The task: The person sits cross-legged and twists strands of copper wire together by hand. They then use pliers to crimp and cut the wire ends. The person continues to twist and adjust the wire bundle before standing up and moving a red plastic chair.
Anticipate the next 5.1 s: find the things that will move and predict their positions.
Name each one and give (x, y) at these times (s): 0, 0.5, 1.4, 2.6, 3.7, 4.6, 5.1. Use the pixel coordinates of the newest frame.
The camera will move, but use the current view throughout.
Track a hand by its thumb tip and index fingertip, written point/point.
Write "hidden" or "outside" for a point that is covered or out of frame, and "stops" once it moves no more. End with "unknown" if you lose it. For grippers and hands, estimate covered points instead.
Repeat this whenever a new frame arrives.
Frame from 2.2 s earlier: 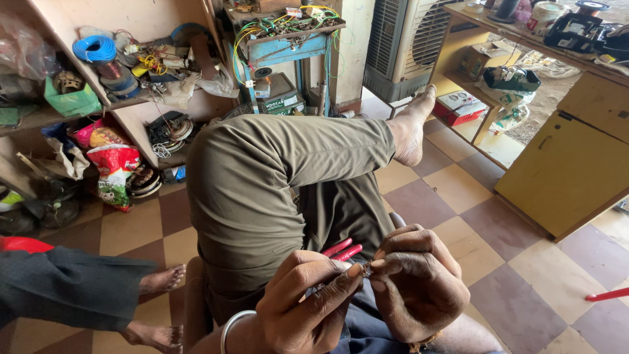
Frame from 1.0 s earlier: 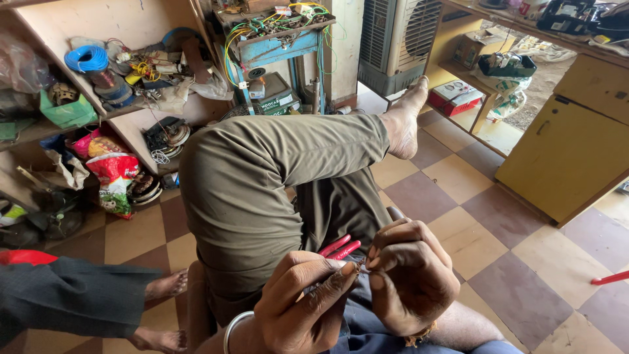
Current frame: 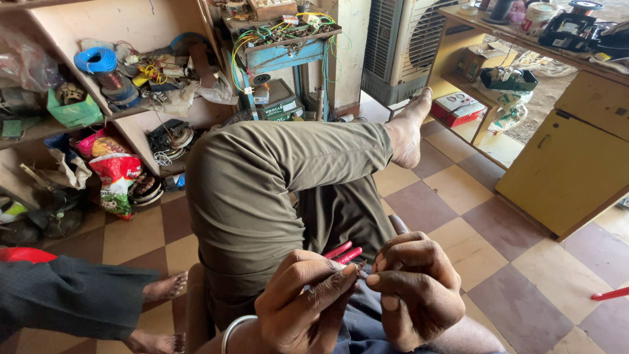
right hand: (388, 288)/(376, 271) (385, 280)/(373, 263) (394, 283)/(381, 268) (408, 289)/(389, 264) (401, 289)/(380, 260) (399, 292)/(374, 262) (423, 302)/(390, 266)

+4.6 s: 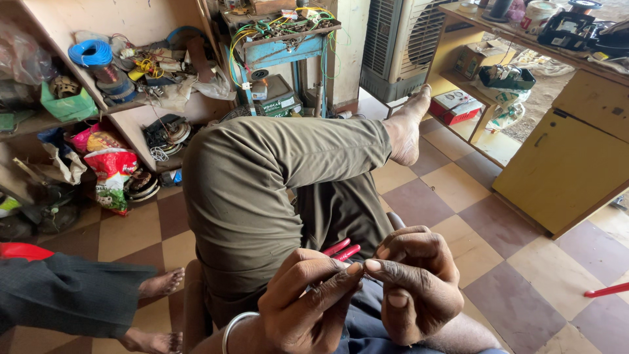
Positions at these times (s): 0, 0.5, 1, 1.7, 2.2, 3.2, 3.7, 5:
left hand: (353, 275)/(357, 263) (353, 276)/(355, 264) (355, 276)/(355, 264) (352, 275)/(354, 263) (346, 274)/(343, 257) (352, 277)/(351, 261) (351, 276)/(352, 260) (350, 273)/(344, 260)
right hand: (401, 290)/(375, 259) (425, 300)/(391, 264) (418, 297)/(383, 261) (410, 297)/(379, 267) (385, 294)/(365, 264) (394, 278)/(377, 258) (392, 289)/(372, 264) (363, 277)/(370, 260)

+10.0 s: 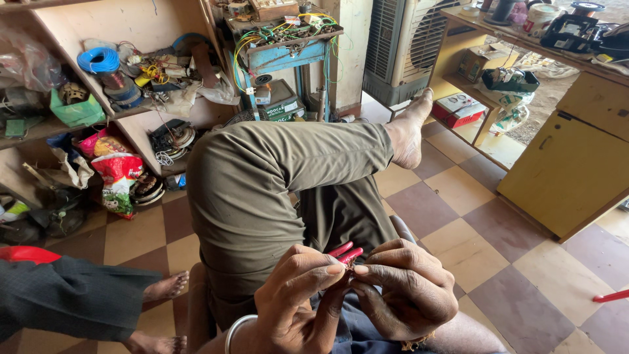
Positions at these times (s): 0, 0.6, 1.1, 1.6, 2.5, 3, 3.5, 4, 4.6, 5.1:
small copper wire bundle: (350, 269) (350, 270) (350, 270) (349, 270) (349, 269) (347, 268) (339, 252) (327, 237) (238, 238) (98, 184)
red-handled pliers: (343, 254) (343, 254) (343, 254) (343, 254) (343, 254) (343, 254) (343, 254) (337, 263) (316, 279) (343, 49)
left hand: (348, 276)/(336, 264) (349, 276)/(336, 266) (348, 276)/(335, 269) (348, 277)/(333, 270) (348, 276)/(337, 272) (335, 289)/(330, 257) (333, 258)/(335, 251) (320, 247)/(323, 239) (230, 246)/(228, 239) (97, 194)/(104, 188)
right hand: (355, 278)/(363, 261) (355, 279)/(363, 261) (355, 279)/(364, 261) (351, 280)/(362, 262) (354, 280)/(362, 259) (351, 277)/(360, 260) (356, 262)/(361, 247) (357, 283)/(340, 264) (348, 276)/(350, 270) (388, 82)/(384, 109)

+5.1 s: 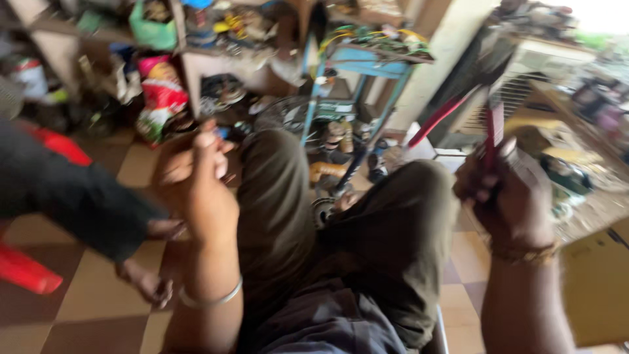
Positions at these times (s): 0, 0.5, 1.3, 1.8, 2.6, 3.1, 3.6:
small copper wire bundle: (208, 126) (211, 149) hidden hidden outside outside outside
red-handled pliers: (482, 98) (346, 112) (332, 197) (401, 199) outside outside outside
left hand: (205, 135)/(209, 131) (205, 155)/(207, 158) (318, 177)/(318, 178) (391, 142)/(391, 143) outside outside outside
right hand: (508, 147)/(492, 169) (343, 90)/(342, 99) (325, 202)/(329, 212) (388, 185)/(386, 198) outside outside outside

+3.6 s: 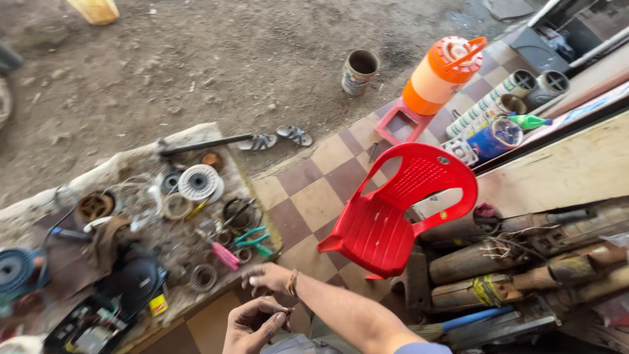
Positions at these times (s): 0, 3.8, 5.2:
small copper wire bundle: (289, 312) (371, 61) (338, 9)
red plastic chair: (395, 211) (411, 144) (354, 22)
left hand: (280, 318)/(284, 316) (367, 57)/(367, 61) (335, 7)/(336, 11)
right hand: (243, 279)/(233, 274) (431, 165)/(436, 175) (373, 86)/(374, 97)

